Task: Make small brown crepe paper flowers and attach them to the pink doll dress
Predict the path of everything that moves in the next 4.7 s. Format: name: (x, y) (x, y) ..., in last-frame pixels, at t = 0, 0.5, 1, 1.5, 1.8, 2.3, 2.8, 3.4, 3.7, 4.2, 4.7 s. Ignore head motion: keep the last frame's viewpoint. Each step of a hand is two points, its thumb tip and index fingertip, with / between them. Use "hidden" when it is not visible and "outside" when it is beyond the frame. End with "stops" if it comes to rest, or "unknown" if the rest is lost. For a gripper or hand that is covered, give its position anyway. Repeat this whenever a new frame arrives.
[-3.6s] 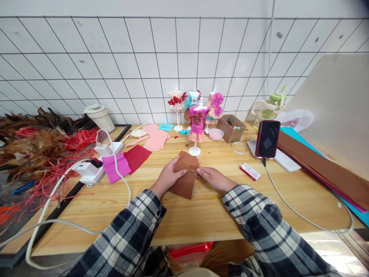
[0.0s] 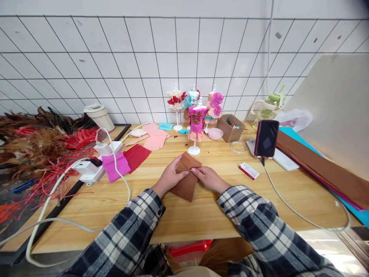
brown crepe paper sheet: (186, 178) (187, 179) (186, 178) (187, 179) (187, 179) (188, 183) (188, 184) (189, 184) (190, 187) (189, 190) (190, 190)

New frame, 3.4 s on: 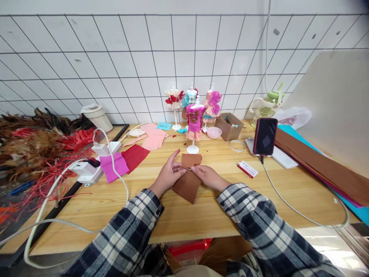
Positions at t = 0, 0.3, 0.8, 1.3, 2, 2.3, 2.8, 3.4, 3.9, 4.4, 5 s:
small metal thread snips: (190, 169) (189, 171) (190, 172) (189, 172) (201, 169) (200, 170) (200, 169) (192, 160) (196, 159) (199, 155) (187, 166)
brown crepe paper sheet: (187, 184) (188, 186) (188, 190) (188, 190) (176, 191) (158, 165) (152, 165) stops
brown crepe paper piece: hidden hidden hidden hidden (192, 164) (188, 169) (183, 164) (176, 163) (185, 167) (174, 154) (174, 153)
left hand: (187, 171)/(179, 152) (189, 173)/(181, 152) (191, 175)/(183, 152) (191, 175)/(183, 152) (179, 173)/(180, 159) (152, 152)/(145, 145) (178, 162)/(187, 166) (174, 157)/(177, 153) (178, 163)/(188, 164) (179, 161)/(179, 158) (177, 163)/(172, 158)
right hand: (191, 168)/(194, 178) (190, 170)/(195, 177) (190, 171)/(193, 177) (190, 172)/(195, 178) (198, 174)/(197, 169) (197, 174)/(195, 173) (196, 171)/(192, 171) (184, 162)/(187, 164) (189, 160)/(191, 161) (197, 154)/(193, 156) (188, 162)/(187, 172)

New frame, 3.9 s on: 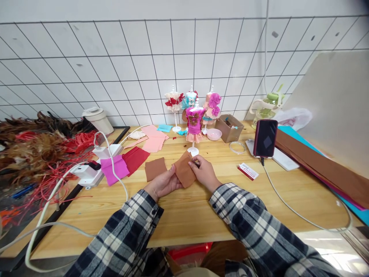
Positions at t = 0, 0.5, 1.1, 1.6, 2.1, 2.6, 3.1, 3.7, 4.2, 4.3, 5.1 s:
small metal thread snips: (196, 162) (199, 158) (187, 168) stops
brown crepe paper piece: (185, 169) (174, 156) (174, 155) (176, 157) (176, 156) (175, 156) (177, 157) (173, 154) (172, 153) (173, 154) (175, 155)
left hand: (178, 166)/(189, 166) (179, 164)/(179, 161) (177, 165)/(172, 160) (180, 167)/(176, 160) (180, 166)/(179, 156) (180, 167)/(178, 156) (182, 169)/(180, 157) (183, 170)/(177, 157) stops
right hand: (190, 163)/(191, 164) (197, 156)/(194, 158) (188, 165)/(188, 175) stops

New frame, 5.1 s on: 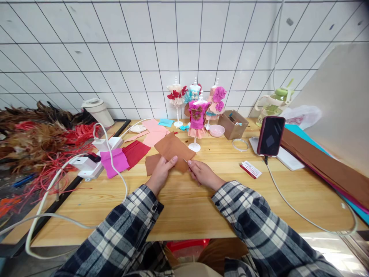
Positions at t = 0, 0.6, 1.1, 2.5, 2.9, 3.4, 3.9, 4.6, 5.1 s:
left hand: (178, 159)/(178, 151) (182, 162)/(179, 154) (181, 163)/(178, 153) (185, 166)/(183, 152) (181, 161)/(172, 144) (183, 163)/(171, 143) (180, 161)/(172, 145) (178, 159)/(168, 144) (183, 162)/(172, 144)

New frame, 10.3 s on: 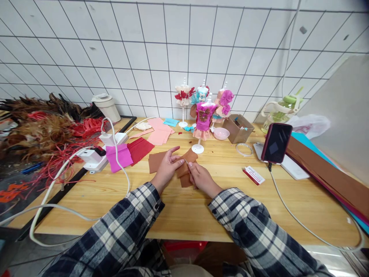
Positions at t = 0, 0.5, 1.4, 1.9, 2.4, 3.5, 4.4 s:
small metal thread snips: (189, 165) (188, 165) (189, 164) (206, 152) (203, 169) (208, 161) (209, 158)
brown crepe paper piece: (187, 158) (182, 165) (187, 165) (164, 159) (167, 155) stops
brown crepe paper strip: (186, 182) (186, 182) (186, 182) (186, 182) (195, 160) (200, 160) (194, 159)
left hand: (185, 161)/(180, 148) (183, 160)/(179, 146) (187, 163)/(182, 147) (155, 148)/(145, 142) (190, 180)/(196, 176) (190, 188)/(197, 186) (190, 188)/(198, 183)
right hand: (190, 163)/(190, 174) (189, 163)/(189, 174) (190, 162)/(190, 173) (206, 155)/(202, 159) (200, 170)/(200, 172) (210, 163)/(206, 158) (213, 156)/(210, 150)

